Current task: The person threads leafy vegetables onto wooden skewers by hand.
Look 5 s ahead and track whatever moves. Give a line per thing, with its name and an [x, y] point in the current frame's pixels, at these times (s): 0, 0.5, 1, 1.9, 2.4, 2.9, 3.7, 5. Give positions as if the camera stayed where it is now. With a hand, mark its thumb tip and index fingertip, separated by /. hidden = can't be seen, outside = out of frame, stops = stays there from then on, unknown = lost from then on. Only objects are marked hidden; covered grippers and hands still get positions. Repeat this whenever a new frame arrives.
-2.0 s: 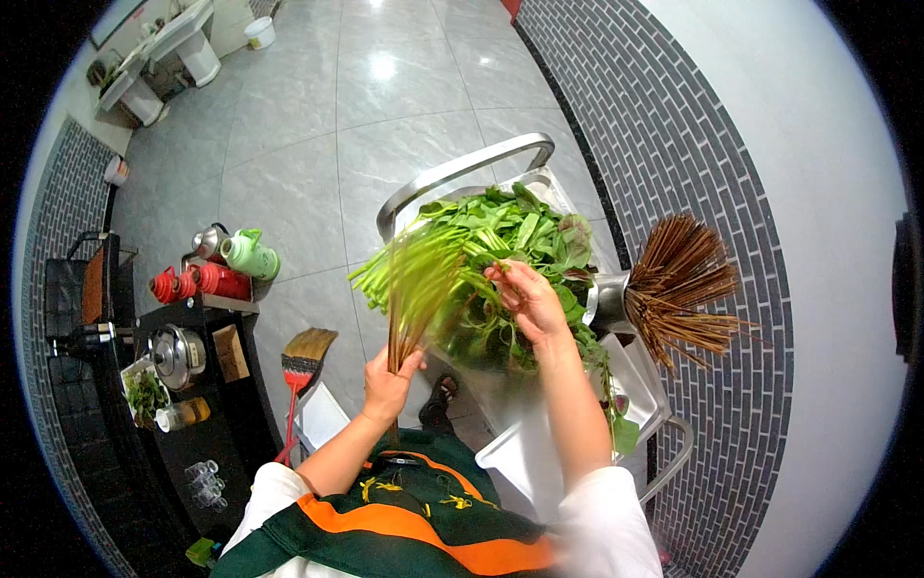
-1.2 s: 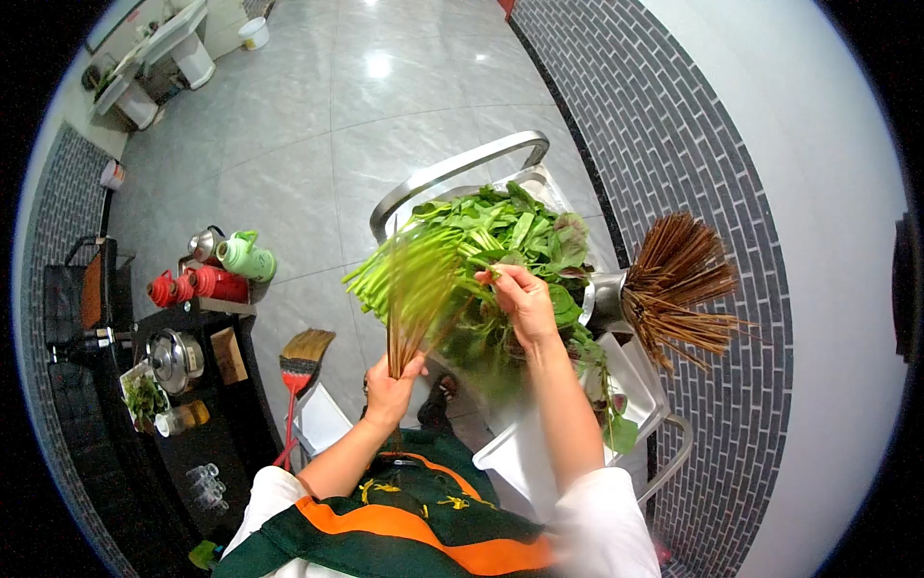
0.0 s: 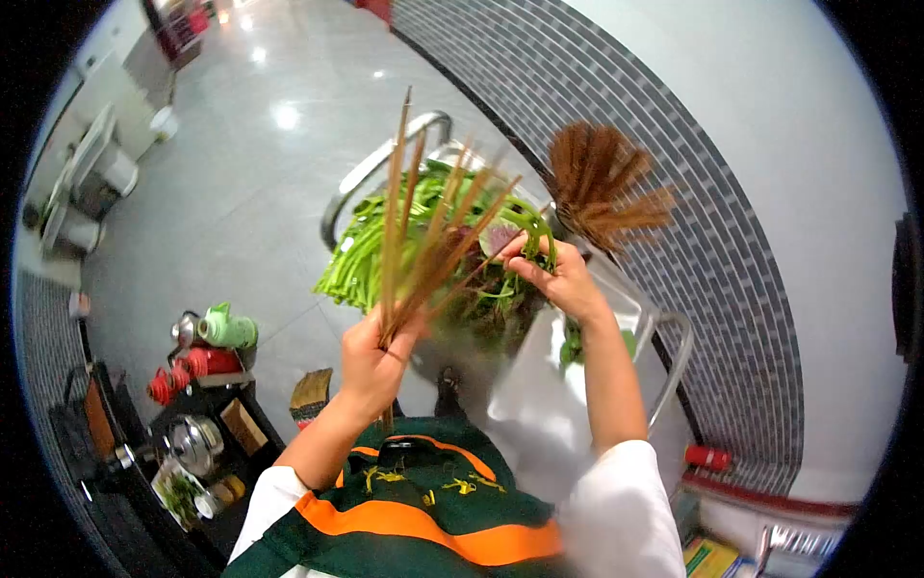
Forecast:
bundle of wooden skewers: [400, 289] [460, 304] [452, 304] [373, 314] [381, 293] [380, 289] [368, 305] [377, 291]
skewer of leafy greens: [505, 267] [601, 333] [590, 326] [591, 301] stops
skewer of leafy greens: hidden hidden hidden hidden [445, 225] [435, 230] [435, 237] [421, 237]
left hand: [416, 320]/[419, 315] [465, 331]/[470, 327] [459, 334]/[461, 332] [387, 327]/[390, 319] [401, 304]/[399, 293] [403, 299]/[401, 291] [390, 311]/[387, 306] [399, 295]/[396, 288]
right hand: [511, 266]/[509, 255] [608, 319]/[605, 315] [587, 301]/[595, 289] [429, 218]/[433, 211] [458, 192]/[453, 190] [448, 196]/[435, 200] [435, 218]/[434, 213] [449, 193]/[435, 195]

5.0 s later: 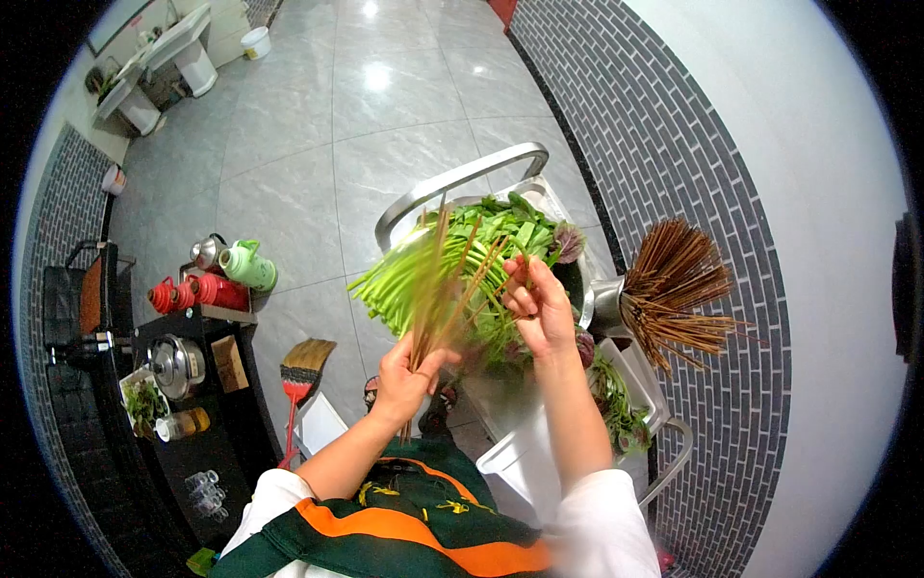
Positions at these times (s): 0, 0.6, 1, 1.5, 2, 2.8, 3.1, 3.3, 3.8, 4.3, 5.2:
bundle of wooden skewers: [422, 335] [418, 336] [388, 321] [380, 308] [474, 362] [394, 333] [390, 335] [393, 329] [400, 332] [393, 337] [398, 315]
skewer of leafy greens: [494, 311] [485, 319] [467, 317] [467, 300] [627, 433] [615, 410] [617, 396] stops
skewer of leafy greens: hidden hidden hidden hidden hidden hidden hidden hidden hidden [506, 300] [542, 283]
left hand: [444, 350]/[442, 339] [439, 352]/[437, 341] [409, 343]/[408, 334] [407, 336]/[408, 331] [475, 395]/[478, 400] [400, 362]/[407, 353] [401, 358]/[405, 344] [401, 350]/[406, 339] [408, 351]/[412, 340] [400, 357]/[405, 346] [410, 344]/[414, 328]
right hand: [536, 264]/[520, 260] [503, 287]/[488, 286] [528, 268]/[525, 267] [487, 320]/[497, 259] [652, 442]/[647, 443] [604, 363]/[614, 357] [508, 280]/[510, 269] [519, 285]/[519, 274] [497, 274]/[500, 266] [516, 268]/[518, 267] [583, 199]/[576, 177]

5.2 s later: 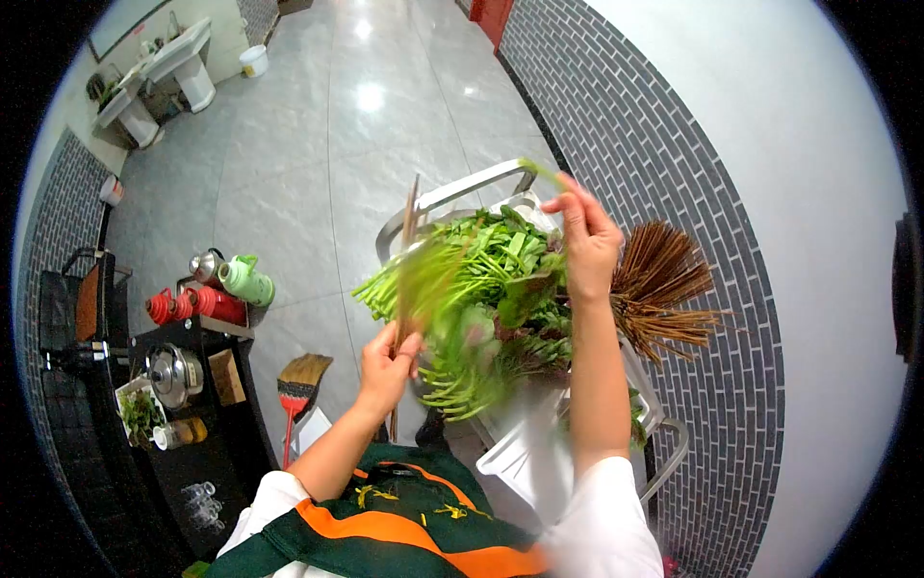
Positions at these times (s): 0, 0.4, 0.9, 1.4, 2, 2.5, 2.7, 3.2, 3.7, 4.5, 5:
bundle of wooden skewers: [403, 311] [414, 320] [413, 327] [413, 333] [410, 354] [399, 338] [409, 336] [434, 334] [429, 339] [431, 330] [437, 339]
skewer of leafy greens: [534, 275] [500, 284] [496, 291] [490, 302] [454, 351] [453, 344] [462, 342] [496, 329] [490, 336] [480, 340] [498, 334]
left hand: [415, 337]/[418, 323] [428, 342]/[428, 335] [428, 346]/[426, 341] [425, 349]/[424, 339] [414, 377]/[413, 368] [412, 355]/[412, 348] [424, 350]/[424, 341] [444, 354]/[443, 345] [438, 361]/[436, 351] [439, 350]/[437, 344] [452, 359]/[453, 346]
right hand: [567, 199]/[560, 181] [525, 233]/[511, 225] [532, 237]/[519, 233] [522, 250]/[509, 247] [468, 317]/[459, 320] [524, 273]/[529, 269] [549, 258]/[548, 254] [532, 266]/[526, 265] [526, 272]/[517, 271] [524, 279]/[530, 284] [497, 359]/[504, 351]

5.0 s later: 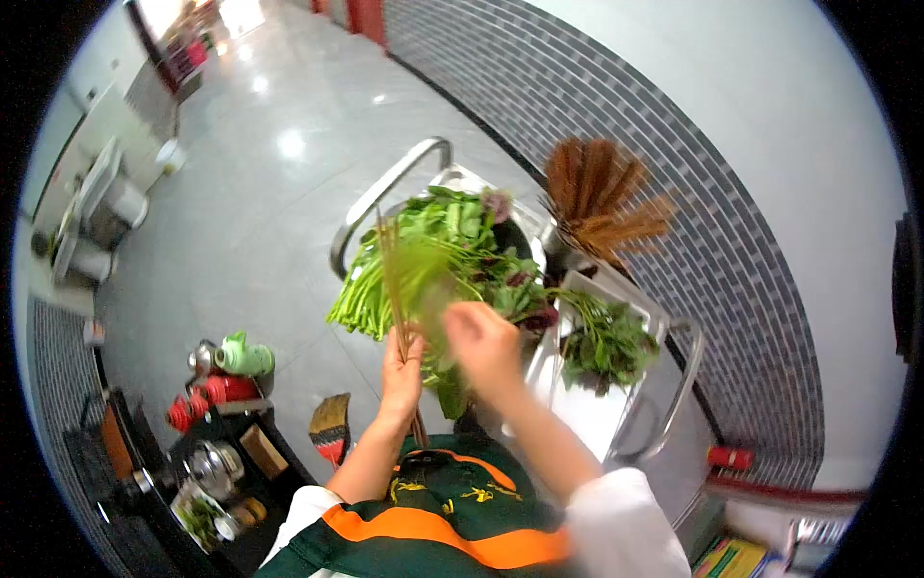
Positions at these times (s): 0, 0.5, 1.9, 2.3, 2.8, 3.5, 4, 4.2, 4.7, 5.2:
bundle of wooden skewers: [400, 325] [430, 348] [372, 329] [379, 322] [372, 334] [412, 333] [355, 352] [369, 344] [434, 331] [407, 344]
skewer of leafy greens: [606, 329] [606, 329] [606, 329] [606, 329] [612, 342] [681, 330] [630, 313] [678, 319] [666, 298] [631, 302]
skewer of leafy greens: [440, 296] [569, 317] [644, 345] [709, 348] [626, 339] [698, 324] [644, 302] [697, 310] [676, 293] [640, 298]
left hand: [419, 337]/[417, 326] [451, 357]/[460, 357] [386, 320]/[393, 324] [393, 316]/[400, 320] [387, 331]/[394, 335] [427, 324]/[436, 329] [372, 344]/[381, 345] [383, 338]/[392, 340] [454, 330]/[462, 333] [425, 341]/[433, 344]
right hand: [449, 319]/[453, 309] [555, 344]/[559, 345] [650, 344]/[649, 344] [696, 351]/[696, 352] [576, 329]/[578, 329] [674, 324]/[676, 322] [657, 307]/[656, 306] [726, 316]/[721, 317] [638, 315]/[640, 308] [603, 319]/[602, 323]

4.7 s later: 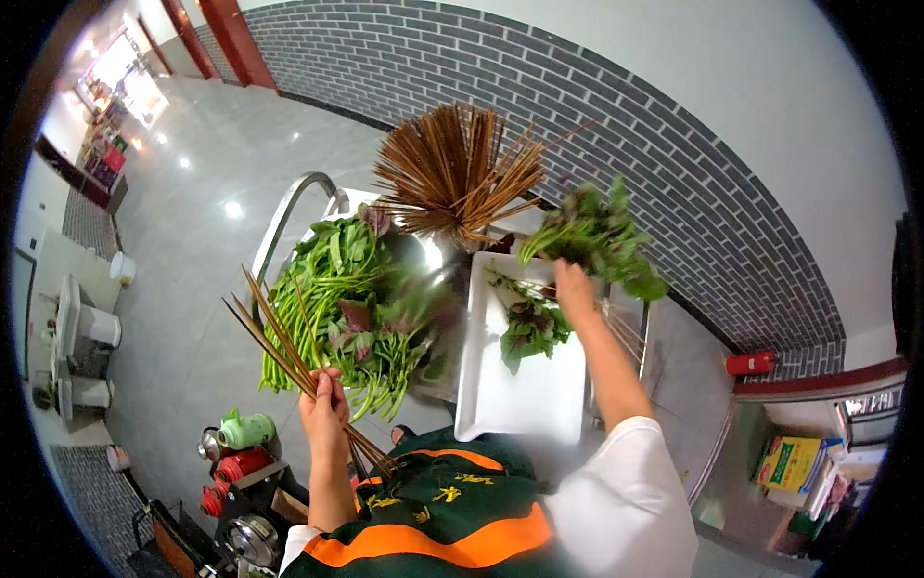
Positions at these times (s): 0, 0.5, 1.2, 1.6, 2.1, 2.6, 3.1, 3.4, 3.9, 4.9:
bundle of wooden skewers: [306, 381] [291, 399] [277, 389] [249, 422] [274, 401] [301, 391] [306, 395] [312, 394] [327, 394] [264, 391]
skewer of leafy greens: [531, 321] [531, 321] [614, 349] [546, 317] [526, 305] stops
skewer of leafy greens: [592, 243] [552, 262] [626, 328] [545, 300] [526, 294] stops
skewer of leafy greens: [599, 234] [560, 253] [635, 317] [553, 292] [527, 288] stops
left hand: [325, 374]/[334, 374] [305, 392]/[315, 392] [293, 382]/[303, 384] [258, 412]/[267, 411] [283, 394]/[294, 394] [312, 382]/[322, 382] [317, 388]/[328, 388] [324, 384]/[334, 384] [343, 390]/[353, 388] [279, 400]/[282, 389]
right hand: [562, 274]/[562, 266] [524, 291]/[525, 296] [580, 318]/[577, 322] [493, 305]/[499, 301] [546, 282]/[553, 271] [565, 283]/[571, 291] [555, 267]/[551, 272] [584, 282]/[579, 264] [502, 315]/[502, 305] [302, 248]/[299, 247]

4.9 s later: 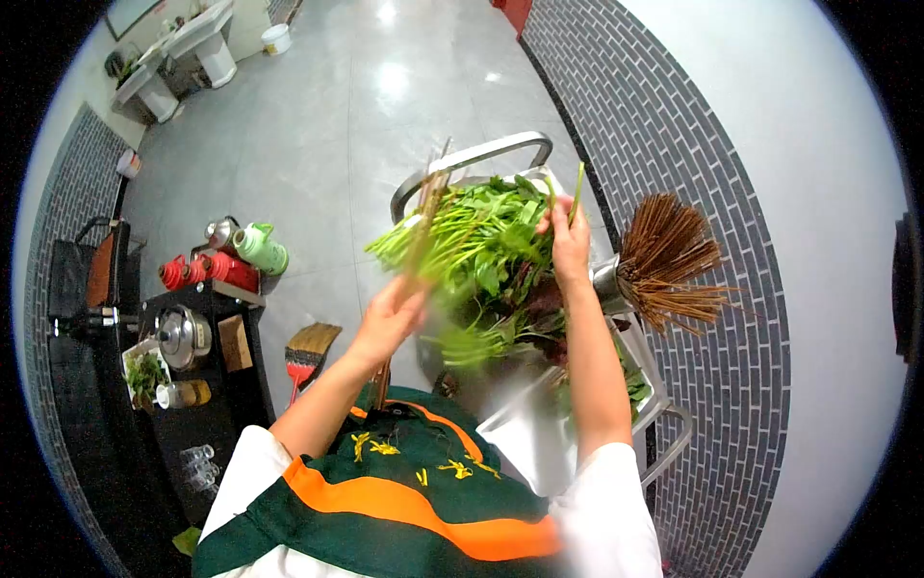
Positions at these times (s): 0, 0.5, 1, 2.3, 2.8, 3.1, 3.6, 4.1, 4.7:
bundle of wooden skewers: [411, 272] [463, 246] [464, 245] [406, 138] [460, 247] [458, 256] [440, 263] [437, 257] [434, 253]
leafy green stalks: [556, 238] [557, 230] [546, 236] [540, 238] [538, 238] [537, 241] [524, 247] [531, 239] [521, 241]
left hand: [422, 293]/[428, 285] [467, 278]/[468, 271] [461, 277]/[462, 266] [422, 158]/[416, 135] [459, 290]/[470, 266] [456, 297]/[467, 278] [443, 299]/[455, 279] [444, 290]/[455, 273] [445, 287]/[455, 270]
right hand: [557, 205]/[551, 200] [564, 192]/[555, 176] [556, 199]/[542, 197] [573, 208]/[559, 203] [574, 200]/[558, 193] [574, 203]/[556, 199] [556, 209]/[536, 208] [575, 196]/[559, 187] [566, 194]/[550, 192]

